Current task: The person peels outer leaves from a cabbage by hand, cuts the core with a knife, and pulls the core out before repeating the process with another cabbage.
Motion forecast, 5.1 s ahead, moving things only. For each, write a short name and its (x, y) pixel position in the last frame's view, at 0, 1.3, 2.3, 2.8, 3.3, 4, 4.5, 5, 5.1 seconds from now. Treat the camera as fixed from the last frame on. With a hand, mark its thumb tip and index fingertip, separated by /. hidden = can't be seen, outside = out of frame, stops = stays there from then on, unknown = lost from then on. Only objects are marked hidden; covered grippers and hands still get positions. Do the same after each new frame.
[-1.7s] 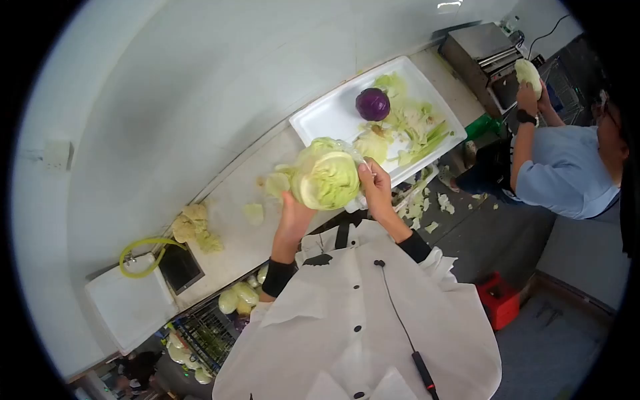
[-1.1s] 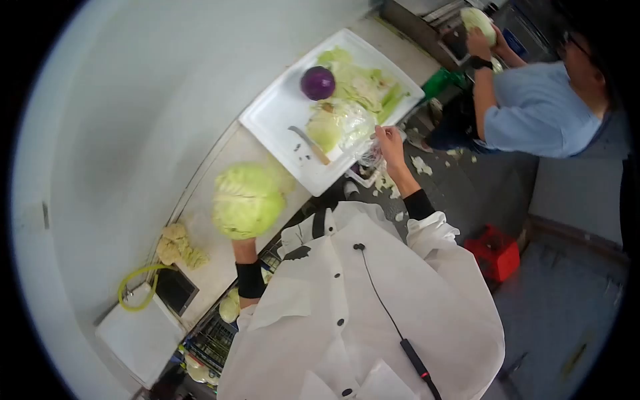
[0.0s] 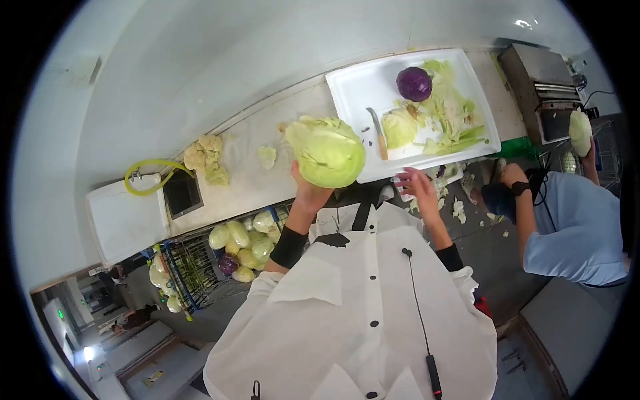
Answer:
green cabbage head: (329, 154) (295, 154) (331, 153) (299, 140) (321, 119) (308, 154) (346, 167) (371, 157) (377, 153)
green cabbage leaf: hidden hidden (371, 181) (389, 184) (358, 181) (436, 210) hidden hidden hidden
left hand: (289, 156)/(329, 140) (297, 165)/(285, 136) (296, 151)/(325, 136) (266, 149)/(300, 121) (283, 130)/(316, 109) (293, 153)/(312, 136) (319, 155)/(342, 148) (280, 125)/(288, 126) (150, 200)/(154, 196)
right hand: (414, 173)/(405, 165) (316, 165)/(324, 153) (372, 160)/(371, 149) (387, 158)/(385, 160) (342, 148)/(345, 157) (449, 194)/(446, 195) (419, 167)/(416, 153) (380, 160)/(390, 138) (382, 158)/(395, 136)

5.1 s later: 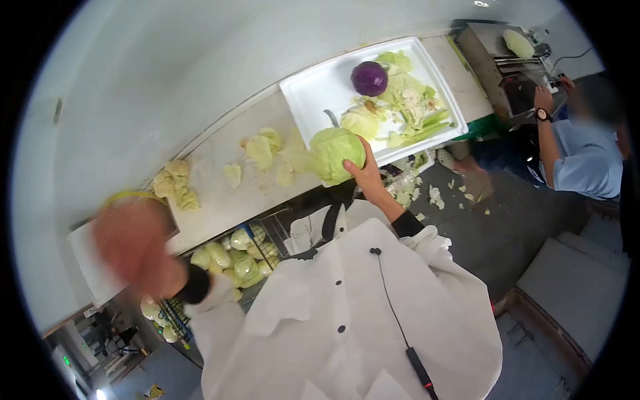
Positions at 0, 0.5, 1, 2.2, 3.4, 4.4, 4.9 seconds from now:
green cabbage head: (337, 155) (347, 157) (337, 156) (308, 160) (285, 150) (310, 156) (304, 157)
large green cabbage leaf: hidden hidden hidden (339, 148) (372, 145) (369, 158) (357, 157)
right hand: (343, 159)/(354, 135) (349, 159)/(365, 135) (338, 163)/(356, 136) (352, 149)/(356, 148) (371, 147)/(374, 131) (351, 169)/(350, 139) (347, 171)/(344, 147)

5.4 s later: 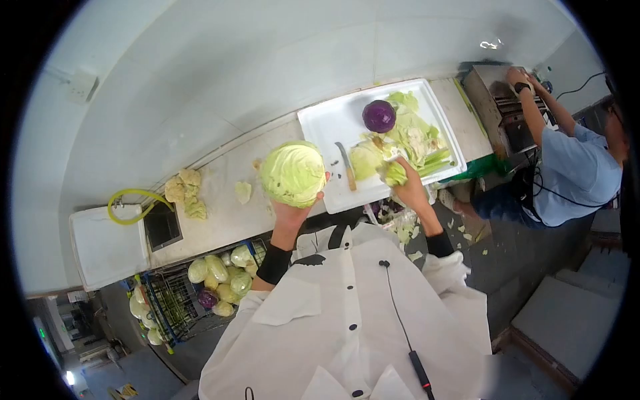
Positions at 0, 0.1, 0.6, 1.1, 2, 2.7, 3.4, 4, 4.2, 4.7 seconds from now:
green cabbage head: (293, 174) (289, 173) (320, 174) (335, 188) (332, 182) (331, 184) (328, 187) (328, 191) (329, 190) (336, 191)
large green cabbage leaf: (396, 174) (403, 188) (412, 204) hidden hidden hidden hidden hidden hidden hidden
left hand: (276, 175)/(302, 155) (270, 172)/(295, 154) (286, 167)/(319, 156) (323, 185)/(319, 162) (325, 196)/(310, 165) (304, 183)/(322, 169) (308, 186)/(315, 167) (322, 190)/(314, 164) (321, 189)/(316, 165) (323, 190)/(325, 166)
right hand: (388, 180)/(386, 161) (397, 189)/(401, 171) (421, 194)/(423, 197) (353, 180)/(354, 149) (366, 168)/(346, 166) (359, 181)/(364, 173) (352, 182)/(355, 164) (355, 191)/(352, 181) (356, 185)/(354, 180) (348, 159)/(350, 150)

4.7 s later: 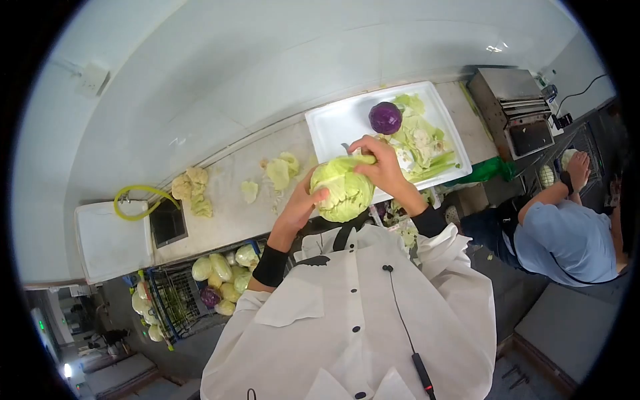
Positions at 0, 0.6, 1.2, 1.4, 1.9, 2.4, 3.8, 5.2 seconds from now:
green cabbage head: (341, 189) (340, 191) (332, 193) (331, 193) (339, 195) (347, 188) (331, 190) (328, 181)
bunch of torn cabbage leaves: (358, 160) (363, 153) (396, 145) (382, 154) (366, 160) (387, 146) (409, 147) (419, 214)
left hand: (328, 187)/(331, 164) (325, 187)/(330, 165) (314, 198)/(324, 163) (314, 199)/(321, 163) (331, 200)/(333, 164) (345, 190)/(339, 157) (332, 199)/(322, 162) (313, 184)/(307, 160)
right hand: (353, 157)/(356, 148) (363, 137)/(364, 137) (396, 135)/(387, 138) (383, 153)/(375, 148) (357, 160)/(358, 155) (380, 135)/(379, 137) (402, 134)/(395, 137) (423, 202)/(426, 203)

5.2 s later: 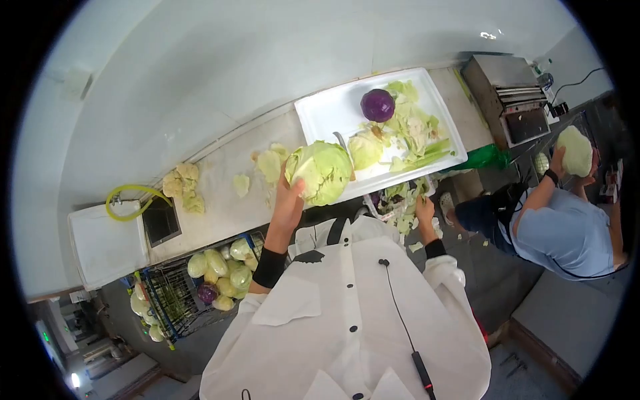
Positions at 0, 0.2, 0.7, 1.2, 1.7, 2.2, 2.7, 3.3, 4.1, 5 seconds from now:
bunch of torn cabbage leaves: (414, 203) (415, 188) hidden hidden hidden hidden hidden hidden hidden hidden
pale green cabbage leaf: hidden hidden hidden hidden hidden hidden (365, 151) (368, 162) (355, 174) (357, 174)
left hand: (304, 178)/(298, 152) (312, 179)/(305, 155) (318, 189)/(292, 151) (322, 176)/(311, 146) (320, 173)/(299, 145) (322, 174)/(294, 146) (313, 174)/(298, 149) (293, 163)/(311, 151) (306, 167)/(307, 149) (296, 168)/(313, 154)
right hand: (418, 190)/(421, 192) (411, 186)/(424, 185) (373, 171)/(375, 148) (337, 195)/(348, 142) (338, 184)/(349, 165) (339, 180)/(344, 171) (381, 148)/(378, 144) (375, 150)/(374, 157) (353, 166)/(353, 144) (346, 171)/(359, 158)

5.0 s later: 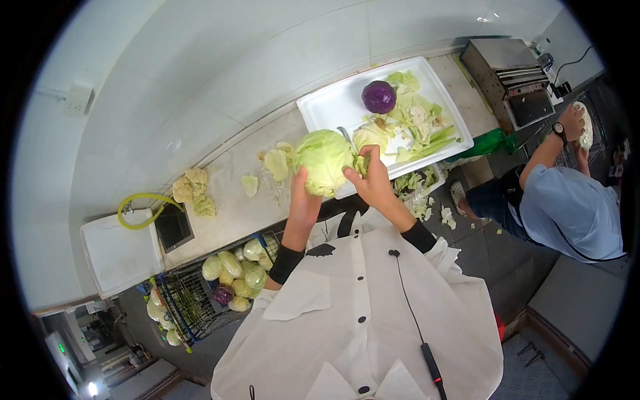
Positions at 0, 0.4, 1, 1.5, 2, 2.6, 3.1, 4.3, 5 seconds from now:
green cabbage head: (325, 162) (322, 161) (307, 160) (319, 168) (332, 171) (333, 172) (330, 164) (331, 169) (325, 167)
pale green cabbage leaf: (361, 165) (367, 165) (413, 179) hidden hidden hidden hidden hidden hidden
left hand: (300, 163)/(316, 149) (290, 161)/(311, 148) (275, 161)/(301, 142) (285, 163)/(313, 149) (297, 160)/(325, 152) unknown
right hand: (350, 163)/(362, 149) (358, 156)/(362, 150) (422, 171)/(418, 170) (421, 167)/(429, 164) (348, 175)/(355, 144) (365, 158)/(361, 152) (370, 180)/(363, 179) (357, 178)/(367, 161) (356, 171)/(363, 162)

